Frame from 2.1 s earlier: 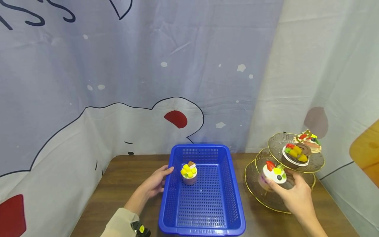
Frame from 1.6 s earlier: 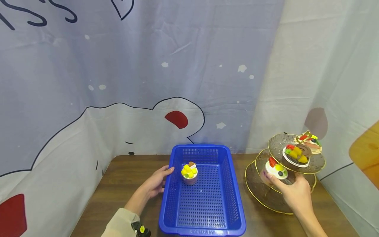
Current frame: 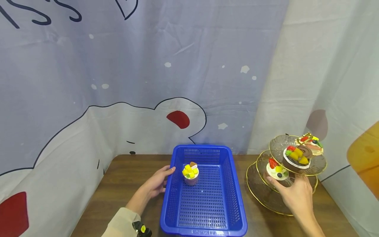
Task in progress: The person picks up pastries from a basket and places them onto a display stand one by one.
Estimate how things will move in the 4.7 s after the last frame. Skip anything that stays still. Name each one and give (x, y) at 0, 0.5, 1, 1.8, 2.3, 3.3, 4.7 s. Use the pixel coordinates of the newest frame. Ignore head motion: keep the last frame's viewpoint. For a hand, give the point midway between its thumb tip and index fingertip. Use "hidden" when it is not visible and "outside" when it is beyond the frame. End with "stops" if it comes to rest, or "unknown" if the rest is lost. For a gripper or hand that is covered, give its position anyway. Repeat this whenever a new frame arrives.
right hand: (275, 171) (278, 182) (251, 178) (211, 154) (196, 146) (188, 164) (189, 173)

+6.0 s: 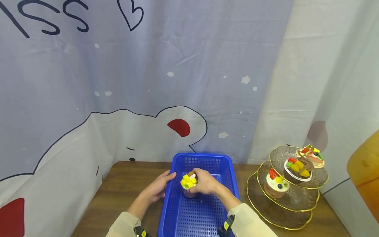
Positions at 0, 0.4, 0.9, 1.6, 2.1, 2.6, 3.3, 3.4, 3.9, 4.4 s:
yellow mango-topped cup cake: (189, 184) (189, 184) (189, 176) (207, 172) (228, 178) (250, 192) (280, 206) (285, 207) (306, 207) (308, 200)
right hand: (187, 183) (187, 182) (186, 172) (204, 170) (225, 175) (245, 189) (275, 202) (280, 203) (304, 202) (307, 194)

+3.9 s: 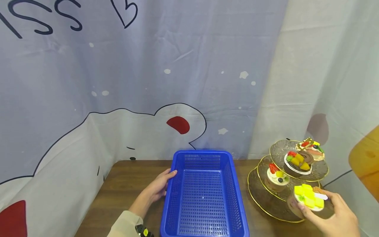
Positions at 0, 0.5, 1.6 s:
yellow mango-topped cup cake: (307, 200) (309, 194) (303, 185)
right hand: (305, 196) (308, 188) (299, 181)

